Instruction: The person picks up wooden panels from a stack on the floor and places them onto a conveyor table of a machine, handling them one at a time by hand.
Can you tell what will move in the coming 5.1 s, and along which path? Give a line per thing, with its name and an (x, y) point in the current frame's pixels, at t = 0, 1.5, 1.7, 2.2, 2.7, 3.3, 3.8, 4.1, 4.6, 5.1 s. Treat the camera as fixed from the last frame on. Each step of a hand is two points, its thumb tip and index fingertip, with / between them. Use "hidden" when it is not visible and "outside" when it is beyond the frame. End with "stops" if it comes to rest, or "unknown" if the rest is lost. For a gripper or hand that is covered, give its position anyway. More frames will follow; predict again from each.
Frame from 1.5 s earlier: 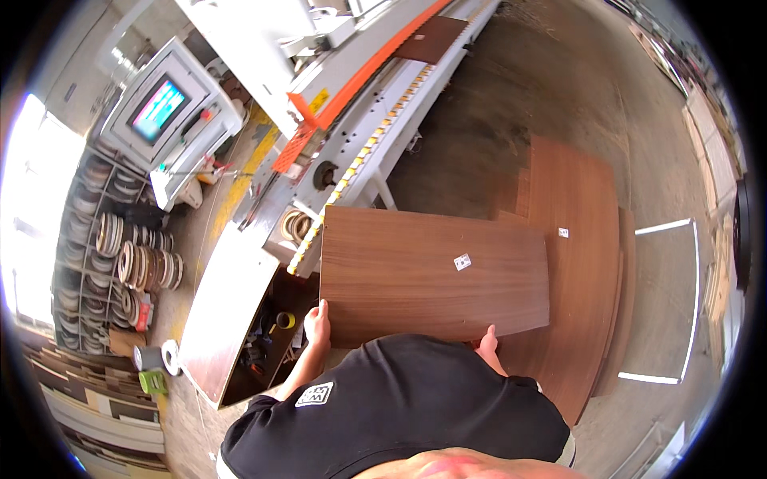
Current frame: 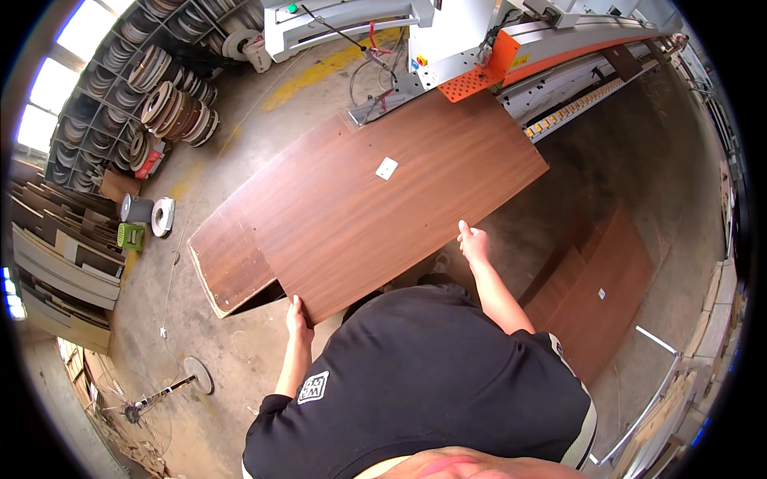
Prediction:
medium rectangular brown wooden panel: (389, 198) (616, 165) (616, 165) (616, 165) (616, 165) (616, 165) (616, 165) (616, 165) (616, 165) hidden
large long brown wooden panel: (596, 309) (596, 309) (596, 309) (596, 309) (596, 309) (596, 309) (559, 367) (560, 366) (543, 373) (521, 366)
left hand: (295, 296)/(301, 292) (389, 248)/(388, 251) (389, 254)/(388, 256) (430, 256)/(427, 258) (420, 308)/(417, 304) (438, 332)/(435, 327) (448, 322)/(445, 315) (446, 319)/(442, 312) (463, 316)/(460, 315) (496, 299)/(481, 292)
right hand: (461, 222)/(460, 241) (475, 304)/(472, 312) (461, 321)/(459, 323) (423, 382)/(424, 379) (436, 397)/(437, 397) (456, 390)/(455, 387) (495, 371)/(492, 359) (495, 370)/(491, 357) (440, 380)/(437, 367) (418, 402)/(407, 396)

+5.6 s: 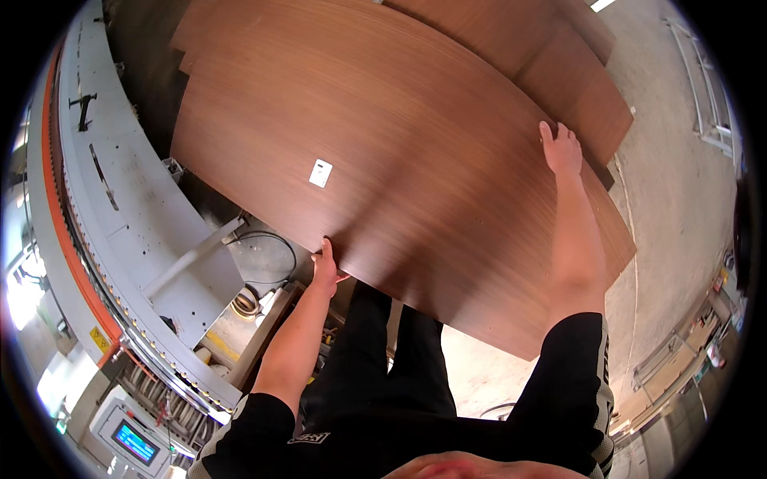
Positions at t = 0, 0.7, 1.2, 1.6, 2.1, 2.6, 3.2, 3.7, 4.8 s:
large long brown wooden panel: (401, 162) (382, 190) (315, 121) (221, 365) (290, 456) (309, 457) (304, 453) (313, 425) (299, 422)
left hand: (325, 237)/(326, 250) (320, 253)/(348, 251) unknown
right hand: (545, 125)/(562, 125) (683, 249)/(673, 247) unknown

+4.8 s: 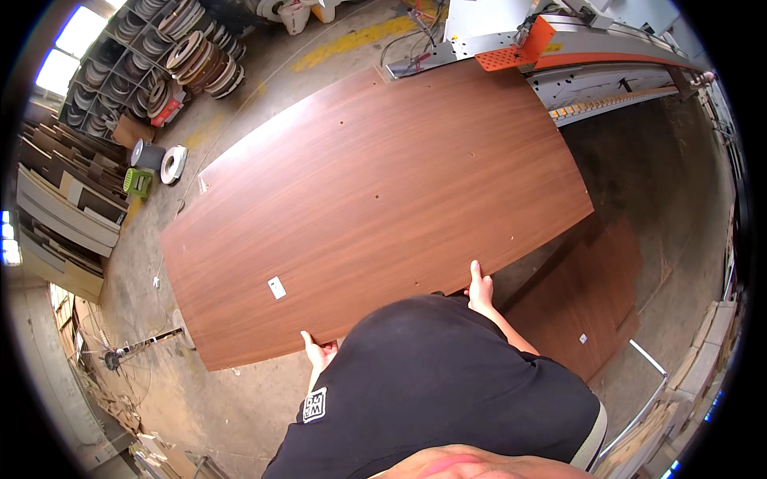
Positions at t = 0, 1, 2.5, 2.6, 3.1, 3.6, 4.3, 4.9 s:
large long brown wooden panel: (366, 210) (410, 198) (443, 178) (458, 174) (489, 164) (522, 155) (676, 162) (676, 162)
left hand: (304, 331)/(316, 328) (373, 308)/(398, 310) (348, 309)/(355, 316) (347, 308)/(355, 315) (333, 306)/(336, 310) (373, 275)/(370, 279) (358, 236)/(354, 240) (394, 223)/(390, 224)
right hand: (477, 260)/(471, 274) (547, 226)/(538, 230) (418, 286)/(411, 292) (417, 286)/(408, 293) (441, 275)/(430, 286) (481, 258)/(468, 271) (487, 279)/(482, 290) (435, 339)/(422, 334)

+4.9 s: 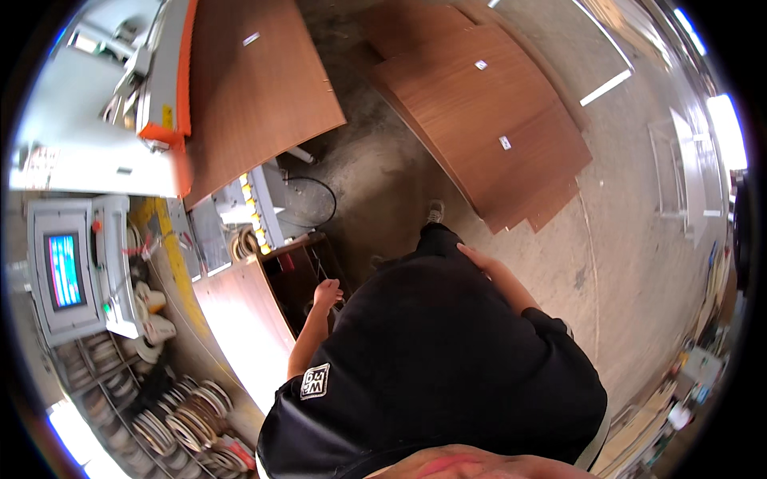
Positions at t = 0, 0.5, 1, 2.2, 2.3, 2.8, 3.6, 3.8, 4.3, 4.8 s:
notched brown wooden panel: (461, 84) (461, 84) (461, 84) (478, 85) (478, 87) (494, 123) (480, 158) (452, 165) (347, 206) (296, 250)
left hand: (338, 278)/(340, 282) (379, 221)/(377, 226) (379, 167)/(377, 173) (410, 126)/(405, 132) (411, 129)/(406, 135) (431, 183)/(427, 188) (403, 217)/(396, 207) (387, 245)/(379, 230) (341, 343)/(342, 330) (335, 345)/(339, 335)
right hand: (458, 244)/(456, 254) (475, 230)/(477, 234) (496, 211)/(492, 217) (480, 224)/(478, 233) (483, 224)/(481, 232) (542, 210)/(543, 222) (550, 236)/(541, 246) (539, 228)/(530, 234) (491, 221)/(484, 225) (413, 271)/(419, 258)

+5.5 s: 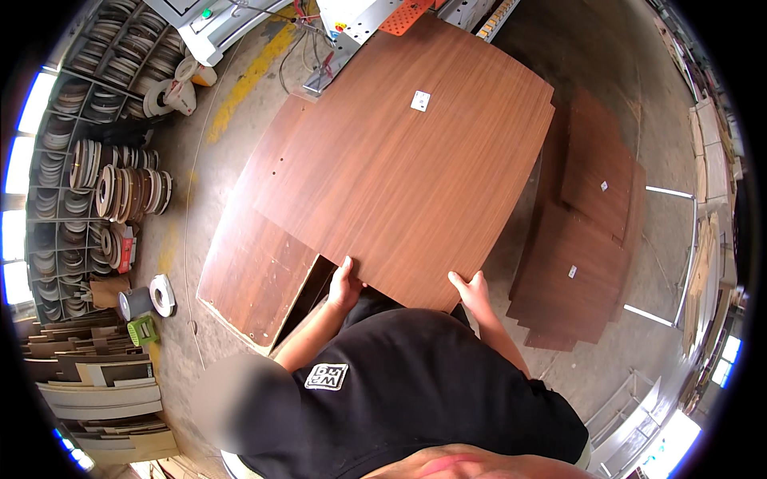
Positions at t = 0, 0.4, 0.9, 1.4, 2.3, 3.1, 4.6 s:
notched brown wooden panel: (405, 153) (423, 130) (440, 103) (518, 24) stops
left hand: (348, 257)/(358, 256) (362, 261)/(372, 259) (346, 290)/(349, 290) (366, 257)/(367, 260) (512, 234)/(506, 234) (536, 223)/(522, 218) (531, 263)/(533, 252)
right hand: (452, 273)/(465, 273) (474, 236)/(482, 236) (499, 193)/(503, 199) (487, 300)/(484, 304) (504, 333)/(496, 332) (450, 345)/(440, 345) (536, 364)/(522, 359)

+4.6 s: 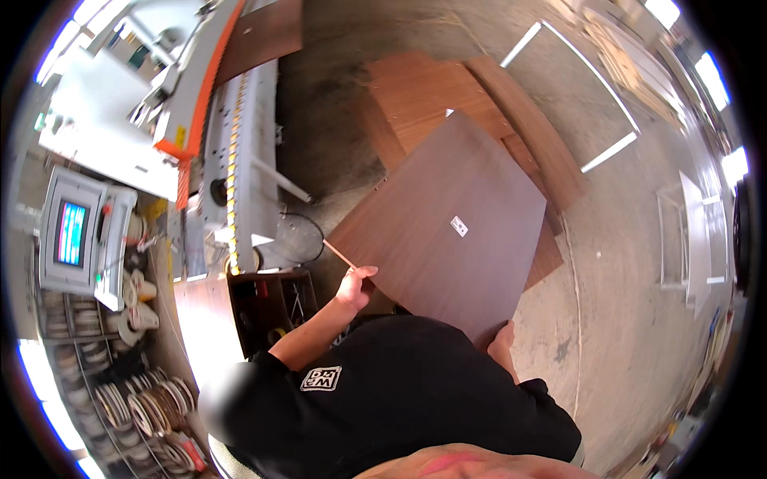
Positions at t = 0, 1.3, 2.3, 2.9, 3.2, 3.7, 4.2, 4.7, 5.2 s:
notched brown wooden panel: (449, 228) (260, 284) (248, 244) (240, 206) (252, 156) stops
left hand: (373, 271)/(376, 257) (279, 371)/(289, 361) (311, 380)/(317, 378) (309, 379)/(314, 378) (311, 357)/(315, 357) (339, 274)/(341, 278) (374, 212)/(373, 216) (401, 144)/(395, 151) (402, 151)/(396, 159)
right hand: (513, 317)/(502, 322) (348, 323)/(362, 311) (322, 284)/(332, 274) (328, 252)/(335, 259) (398, 281)/(402, 285) (475, 285)/(471, 289) (449, 276)/(444, 289) (419, 278)/(415, 291) (423, 258)/(421, 269)

